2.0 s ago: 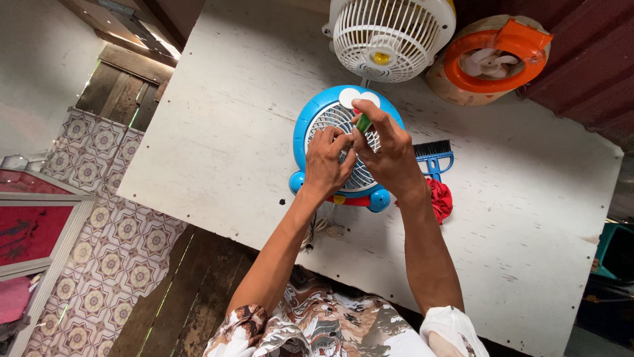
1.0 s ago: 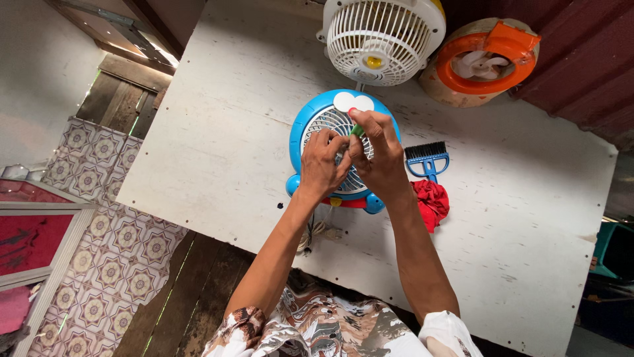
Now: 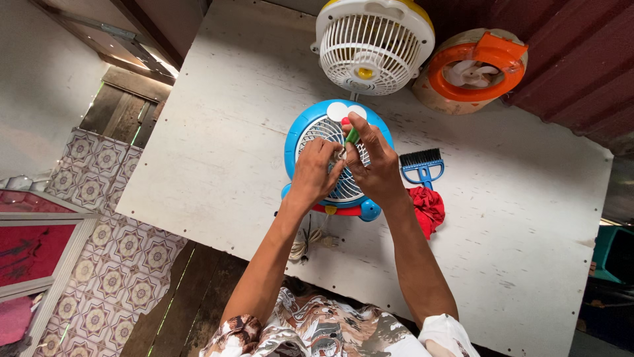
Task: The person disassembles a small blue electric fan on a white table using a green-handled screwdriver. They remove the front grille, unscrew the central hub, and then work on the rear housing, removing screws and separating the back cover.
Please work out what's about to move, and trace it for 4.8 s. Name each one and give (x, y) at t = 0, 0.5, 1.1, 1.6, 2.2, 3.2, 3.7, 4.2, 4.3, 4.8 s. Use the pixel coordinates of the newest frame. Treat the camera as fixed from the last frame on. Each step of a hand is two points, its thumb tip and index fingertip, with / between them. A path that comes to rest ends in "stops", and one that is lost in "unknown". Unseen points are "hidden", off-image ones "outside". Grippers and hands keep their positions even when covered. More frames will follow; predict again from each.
green-handled screwdriver: (352, 136) (352, 135) (347, 138) (350, 134) (353, 135) (350, 134) (353, 134) (354, 135) (356, 133) (327, 137)
left hand: (342, 162)/(339, 148) (342, 160)/(339, 147) (345, 163)/(336, 151) (342, 162)/(338, 148) (343, 160)/(342, 151) (342, 158)/(340, 153) (342, 158)/(340, 152) (342, 158)/(340, 152) (340, 158)/(340, 151) (307, 157)/(308, 145)
right hand: (344, 146)/(352, 116) (341, 148)/(353, 117) (341, 148)/(346, 120) (343, 145)/(353, 115) (341, 144)/(356, 113) (347, 144)/(354, 113) (345, 143)/(358, 112) (343, 145)/(361, 114) (345, 141)/(364, 110) (322, 146)/(342, 115)

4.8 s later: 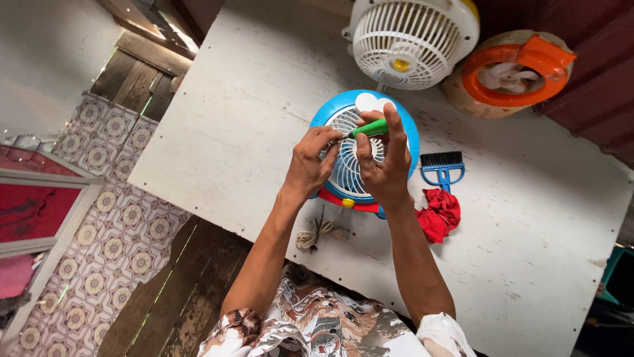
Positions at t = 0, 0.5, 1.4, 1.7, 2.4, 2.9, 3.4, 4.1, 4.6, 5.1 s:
green-handled screwdriver: (368, 129) (299, 122) (284, 117) (309, 115) (413, 134) (414, 149) (416, 153) (413, 155) stops
small white cap with screw: (337, 140) (283, 135) (274, 135) stops
left hand: (337, 146)/(339, 134) (288, 136)/(288, 127) (277, 139)/(276, 129) (282, 134)/(280, 120) (357, 151)/(353, 130) (384, 183)/(374, 134) (372, 204)/(375, 137) (372, 199)/(380, 153) (373, 200)/(384, 154) (370, 167)/(357, 128)
right hand: (359, 137)/(389, 107) (295, 127)/(303, 102) (282, 119)/(289, 103) (310, 114)/(332, 89) (417, 127)/(452, 114) (408, 150)/(423, 130) (404, 150)/(427, 133) (404, 152)/(415, 150) (405, 156)/(416, 155) (406, 160)/(416, 155)

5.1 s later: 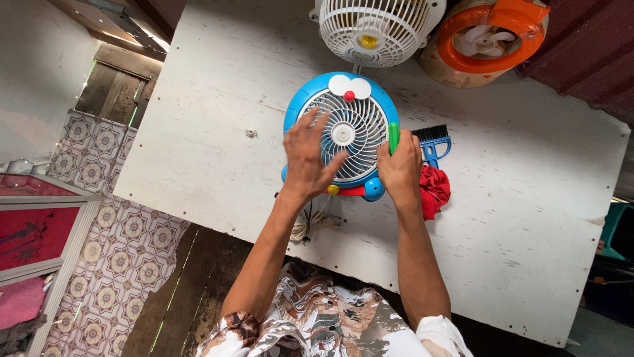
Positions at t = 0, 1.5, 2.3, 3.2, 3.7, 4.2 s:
green-handled screwdriver: (393, 140) (357, 140) (352, 130) (367, 145) (369, 143) (372, 142)
left hand: (346, 155)/(326, 115) (338, 152)/(337, 131) (329, 145)/(336, 132) (339, 143)/(336, 131) (347, 145)/(337, 130) (348, 144)/(338, 131)
right hand: (385, 143)/(395, 136) (347, 144)/(352, 137) (340, 142)/(354, 137) (353, 145)/(347, 138) (357, 144)/(350, 136) (358, 141)/(354, 137)

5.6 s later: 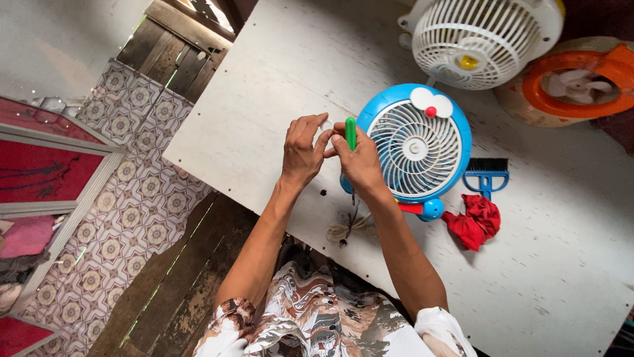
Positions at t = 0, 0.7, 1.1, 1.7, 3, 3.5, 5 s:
green-handled screwdriver: (351, 139) (322, 134) (324, 135) (380, 148) (471, 176) (487, 180) (345, 131)
round white spiral fan grille: (415, 149) (415, 149) (415, 149) (415, 149) (423, 153) (428, 150) (293, 114)
left hand: (330, 131)/(325, 114) (306, 129)/(304, 115) (308, 130)/(306, 114) (352, 130)/(354, 116) (416, 210)/(428, 144) (434, 180)/(413, 128) (270, 117)/(255, 107)
right hand: (333, 135)/(332, 127) (311, 134)/(313, 123) (312, 133)/(316, 123) (364, 142)/(367, 130) (460, 167)/(466, 173) (472, 171)/(466, 166) (327, 128)/(330, 119)

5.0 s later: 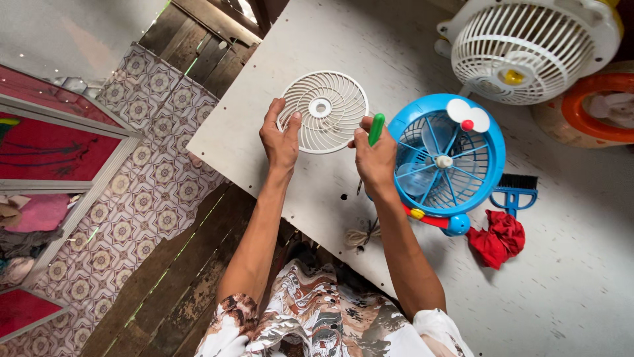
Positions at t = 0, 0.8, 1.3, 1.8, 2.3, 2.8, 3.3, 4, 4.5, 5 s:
green-handled screwdriver: (375, 133) (346, 122) (347, 129) (433, 164) (529, 194) (521, 183) (518, 180) (511, 174) stops
left hand: (299, 113)/(282, 101) (309, 118)/(287, 101) (310, 120)/(288, 101) (379, 138)/(377, 119) (458, 182)/(475, 162) (460, 180)/(470, 168) stops
right hand: (358, 128)/(361, 119) (336, 126)/(341, 118) (338, 129)/(343, 118) (428, 143)/(419, 136) (547, 192)/(538, 175) (522, 179)/(513, 170) (519, 177)/(510, 164) (489, 170)/(526, 146) (497, 171)/(531, 149) (501, 175)/(538, 146)

